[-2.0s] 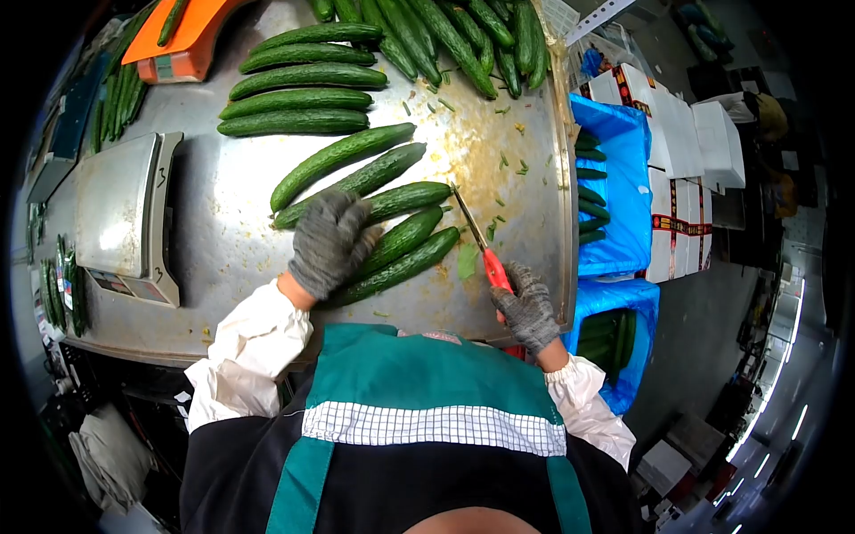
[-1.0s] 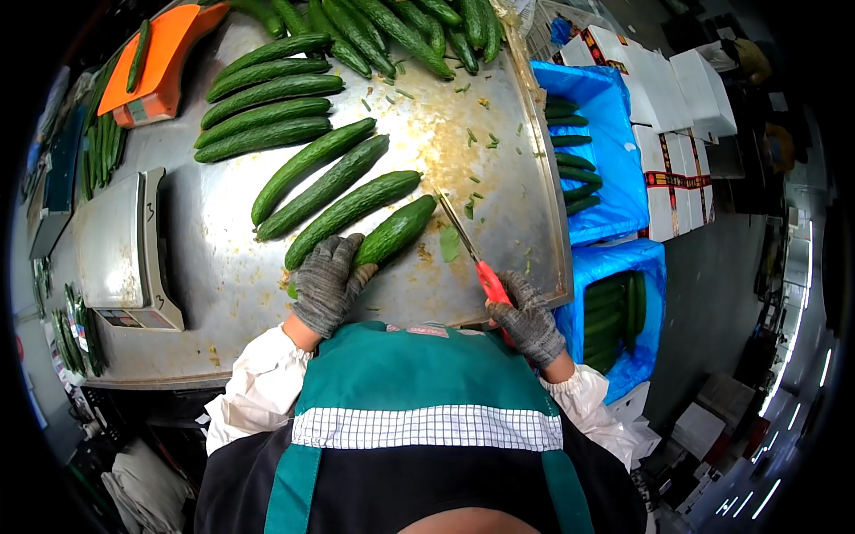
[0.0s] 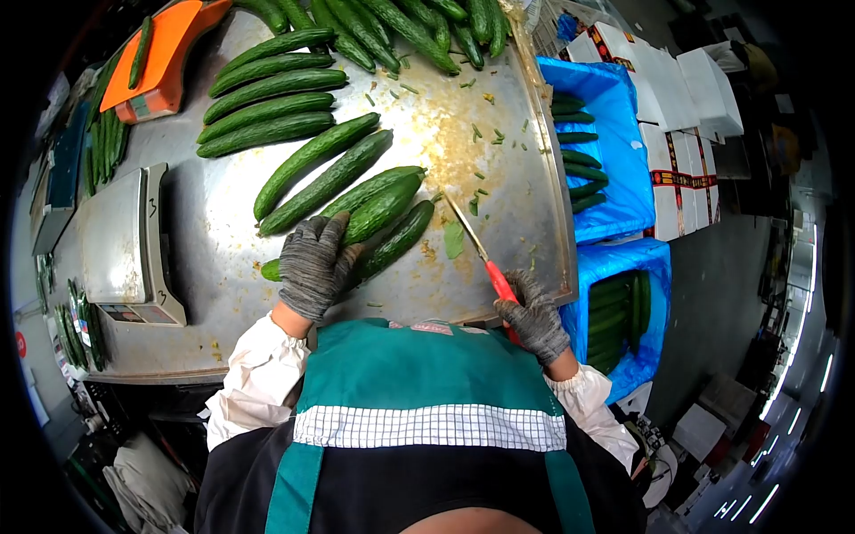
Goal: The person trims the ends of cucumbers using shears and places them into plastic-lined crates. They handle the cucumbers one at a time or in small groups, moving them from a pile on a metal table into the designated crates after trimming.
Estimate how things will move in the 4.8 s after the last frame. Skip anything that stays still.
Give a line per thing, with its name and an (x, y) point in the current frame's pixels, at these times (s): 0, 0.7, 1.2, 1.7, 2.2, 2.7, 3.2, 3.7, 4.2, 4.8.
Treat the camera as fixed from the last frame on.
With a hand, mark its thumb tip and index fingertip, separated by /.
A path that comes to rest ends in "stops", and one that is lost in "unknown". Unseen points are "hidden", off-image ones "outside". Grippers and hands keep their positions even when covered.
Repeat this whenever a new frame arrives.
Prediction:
red-handled shears: (488, 263) (476, 254) (511, 239) (481, 213) stops
thick bright green cucumber: (350, 228) (352, 243) (338, 238) (335, 197) (407, 247) (392, 258) (375, 255) (353, 206) (343, 188) (343, 188)
slender dark green cucumber: (383, 254) (383, 254) (383, 254) (383, 254) (383, 254) (383, 254) (383, 254) (383, 254) (383, 254) (369, 265)
left hand: (360, 250)/(349, 213) (360, 259)/(348, 226) (362, 248)/(350, 217) (331, 210)/(326, 189) (398, 286)/(386, 244) (312, 290)/(332, 282) (275, 287)/(293, 265) (238, 281)/(217, 256) (348, 290)/(327, 255) (298, 312)/(292, 300)
right hand: (496, 303)/(502, 278) (489, 292)/(493, 272) (507, 282)/(516, 257) (485, 248)/(504, 216) (436, 227)/(419, 229) (461, 222)/(436, 225) (443, 212)/(415, 225) (387, 160)/(378, 177) (402, 170)/(388, 191) (385, 273)/(365, 243)

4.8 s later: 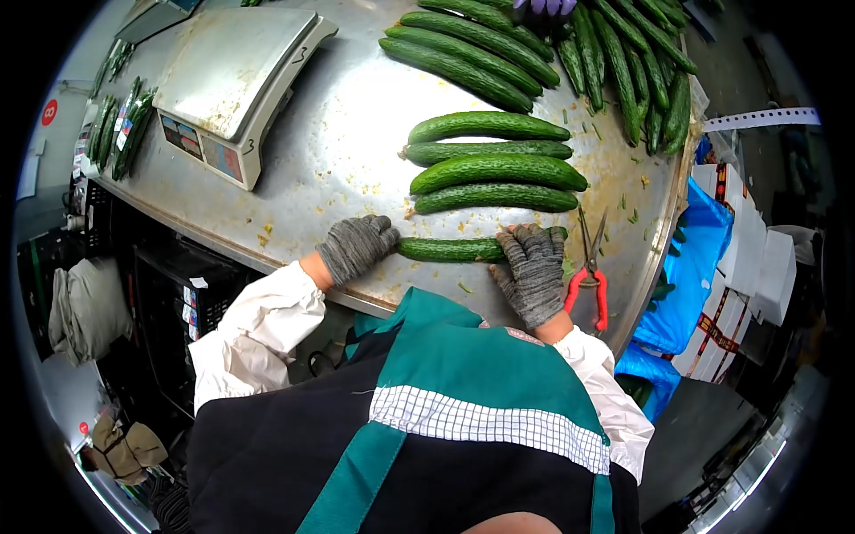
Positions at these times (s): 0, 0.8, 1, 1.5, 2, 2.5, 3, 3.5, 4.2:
curved green cucumber: (489, 125) (489, 125) (489, 125) (489, 125) (489, 125) (502, 126) (499, 134) (504, 143) (506, 130)
straight dark green cucumber: (486, 151) (486, 151) (486, 151) (486, 151) (486, 151) (486, 151) (507, 154) (504, 152) (501, 150)
slender dark green cucumber: (478, 250) (487, 238) (485, 234) (484, 230) (492, 231) (500, 232) (494, 220) (485, 204) (502, 199)
left hand: (387, 251)/(389, 236) (416, 215)/(409, 209) (411, 214)/(406, 206) (369, 177)/(370, 176) (608, 250)/(600, 219) (518, 133)/(484, 107) (521, 153)/(479, 128) (519, 159)/(493, 134) (508, 155)/(512, 140)
right hand: (499, 269)/(504, 234) (515, 254)/(511, 223) (515, 250)/(511, 218) (512, 245)/(520, 213) (543, 280)/(553, 270) (537, 258)/(519, 253) (544, 211)/(496, 222) (553, 202)/(491, 214) (561, 174)/(497, 158)

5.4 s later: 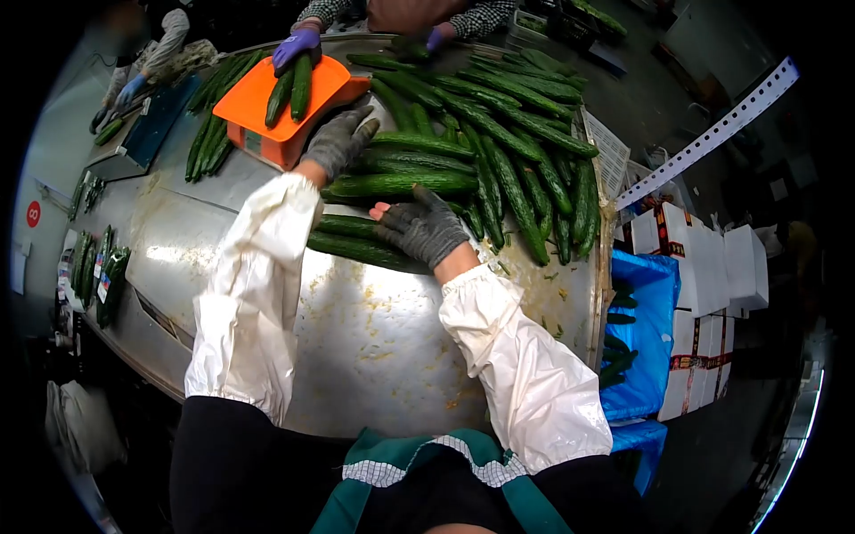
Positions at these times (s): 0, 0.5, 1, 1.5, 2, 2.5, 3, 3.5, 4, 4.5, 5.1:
left hand: (378, 132)/(371, 113) (390, 250)/(403, 208) (456, 293)/(479, 265) (580, 463)/(609, 467) (578, 483)/(593, 484) (576, 480)/(588, 481) (590, 464)/(598, 437) (596, 465)/(595, 440) (593, 462)/(592, 434) (593, 464)/(595, 439) (611, 458)/(614, 450)
right hand: (420, 184)/(389, 197) (495, 329)/(475, 329) (580, 517)/(574, 508) (590, 526)/(587, 522) (615, 501)/(606, 495) (625, 496)/(620, 489) (623, 497)/(622, 486) (620, 495)/(615, 488) (623, 458)/(615, 464) (616, 453)/(618, 459) (618, 468)/(622, 468)

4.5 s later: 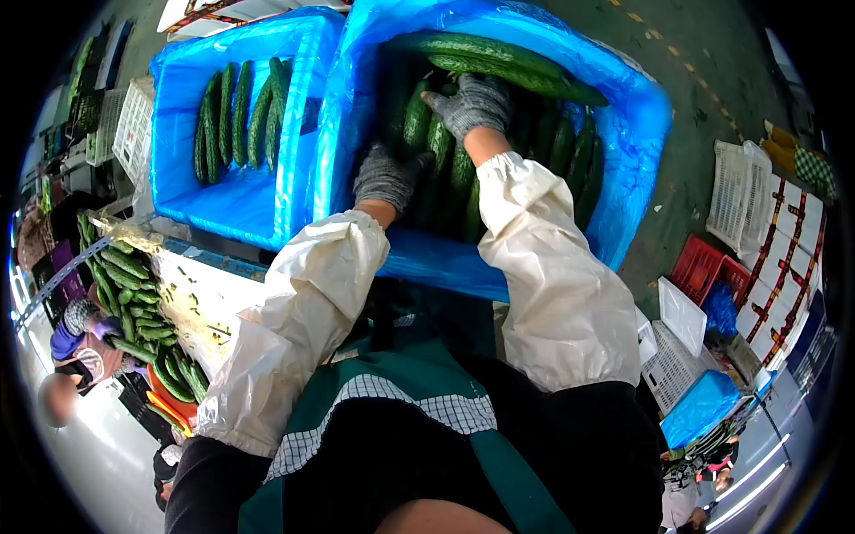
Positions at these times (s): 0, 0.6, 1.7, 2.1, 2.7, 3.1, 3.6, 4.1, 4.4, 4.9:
red-handled shears: (246, 339) (246, 339) (246, 339) (246, 339) (246, 339) (246, 339) (246, 339) (246, 339) (248, 324) (266, 304)
pair of dark green cucumbers: (425, 150) hidden (423, 127) (447, 133) (184, 343) (206, 431) (240, 428) (243, 426) (277, 418) (267, 393)
pair of green cucumbers: (470, 163) hidden (497, 209) (500, 227) (481, 255) (267, 352) (246, 372) (226, 367) stops
left hand: (426, 153)/(382, 142) (414, 124)/(415, 101) (432, 139)/(393, 78) (453, 173)/(426, 95) (141, 347)/(132, 270) (189, 431)/(179, 398) (228, 428)/(213, 400) (259, 419)/(222, 418) (285, 415)/(252, 405) (281, 389)/(240, 376)
right hand: (426, 94)/(466, 70) (428, 120)/(457, 89) (548, 186)/(578, 175) (603, 224)/(605, 217) (633, 247)/(620, 241) (219, 295)/(222, 292) (196, 362)/(198, 329) (203, 359)/(192, 329) (285, 354)/(248, 335) (299, 336)/(271, 314)

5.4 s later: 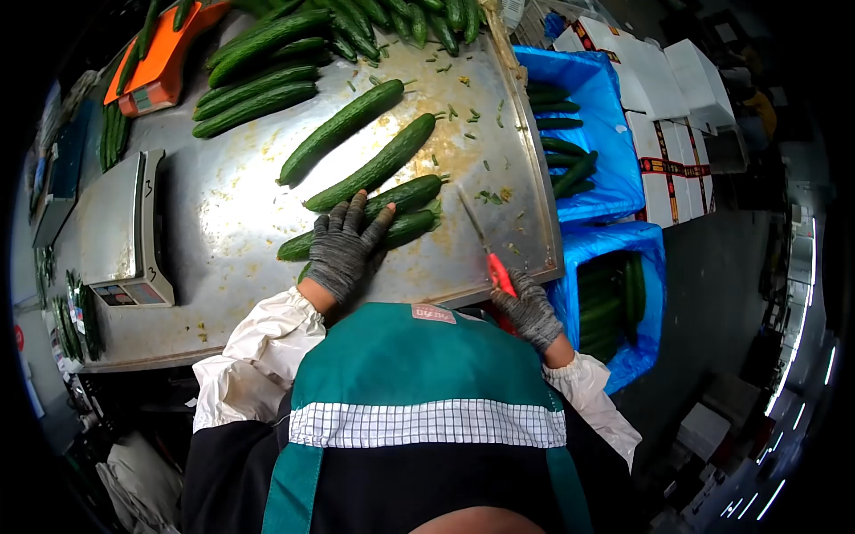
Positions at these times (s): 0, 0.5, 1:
red-handled shears: (490, 255) (473, 236) (482, 241)
right hand: (495, 288)/(502, 270) (477, 273)/(483, 258) (485, 276)/(493, 263)

